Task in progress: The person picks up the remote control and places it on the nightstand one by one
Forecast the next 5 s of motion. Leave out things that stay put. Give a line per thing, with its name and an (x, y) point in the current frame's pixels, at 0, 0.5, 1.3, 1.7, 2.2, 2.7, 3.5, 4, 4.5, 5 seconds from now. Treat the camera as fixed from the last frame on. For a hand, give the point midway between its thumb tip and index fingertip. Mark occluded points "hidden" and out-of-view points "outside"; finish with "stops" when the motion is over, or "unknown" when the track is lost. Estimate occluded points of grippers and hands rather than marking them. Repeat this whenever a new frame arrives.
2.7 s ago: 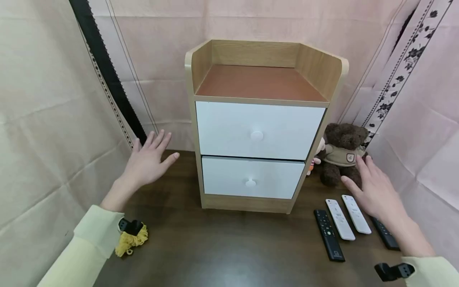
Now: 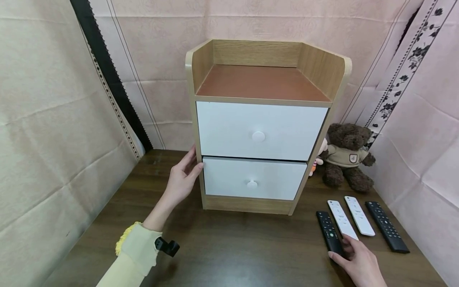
black remote control: (330, 235) (331, 237) (333, 235) (336, 234) (342, 224) (354, 198) (366, 166) (365, 147) (335, 120) (299, 88)
right hand: (334, 244) (335, 254) (343, 255) (348, 250) (355, 242) (367, 218) (383, 190) (383, 176) (353, 148) (314, 113)

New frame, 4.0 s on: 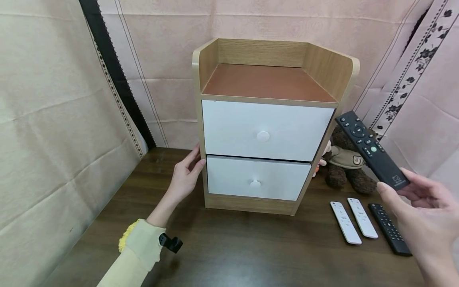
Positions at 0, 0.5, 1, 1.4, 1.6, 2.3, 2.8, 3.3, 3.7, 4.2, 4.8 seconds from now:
black remote control: (372, 149) (342, 121) (307, 89) (277, 73) (265, 69) (242, 66) (235, 71) (235, 78) (233, 78) stops
right hand: (389, 178) (359, 150) (320, 114) (288, 95) (275, 91) (247, 83) (238, 85) (234, 90) (232, 91) (230, 93) (278, 107)

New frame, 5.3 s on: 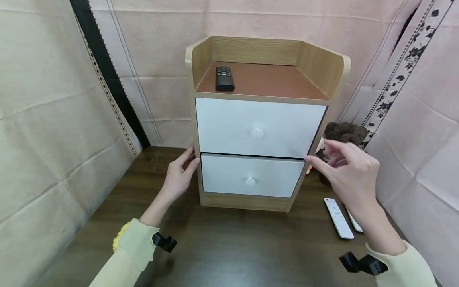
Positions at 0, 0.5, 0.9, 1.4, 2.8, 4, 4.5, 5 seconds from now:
white remote control: (339, 218) (339, 218) (339, 218) (339, 218) (339, 218) (342, 219) (345, 218) (354, 206)
right hand: (314, 149) (330, 188) (339, 212) (342, 224) (344, 233) (349, 232) (356, 230) (364, 220)

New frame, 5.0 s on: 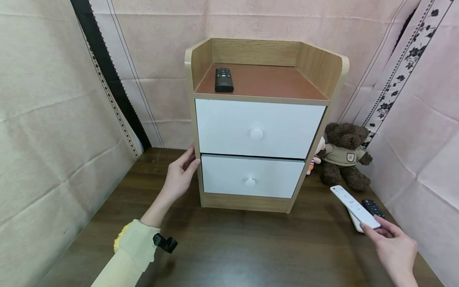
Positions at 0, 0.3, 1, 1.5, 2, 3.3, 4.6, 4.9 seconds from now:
white remote control: (354, 206) (355, 199) (361, 170) (364, 159) (350, 138) (273, 69) (253, 77) (251, 79)
right hand: (365, 220) (366, 213) (376, 190) (382, 182) (367, 164) (283, 79) (254, 79) (251, 82)

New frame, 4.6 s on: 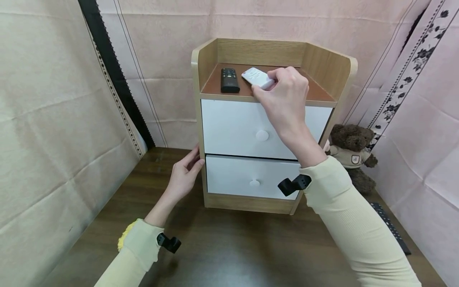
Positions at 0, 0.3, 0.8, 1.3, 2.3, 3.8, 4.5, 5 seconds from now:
right hand: (260, 80) (257, 83) (253, 88) (253, 87) (361, 153) (372, 229) (368, 229) (367, 229)

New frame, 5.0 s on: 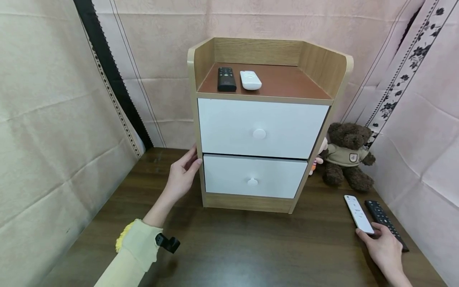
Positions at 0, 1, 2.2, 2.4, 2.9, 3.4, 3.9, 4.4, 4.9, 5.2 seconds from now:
white remote control: (359, 214) (361, 216) (368, 205) (368, 200) (366, 188) (366, 169) (382, 155) (367, 140) (341, 114) (324, 102)
right hand: (365, 227) (370, 228) (380, 218) (380, 213) (382, 203) (382, 186) (402, 177) (390, 166) (362, 140) (343, 126)

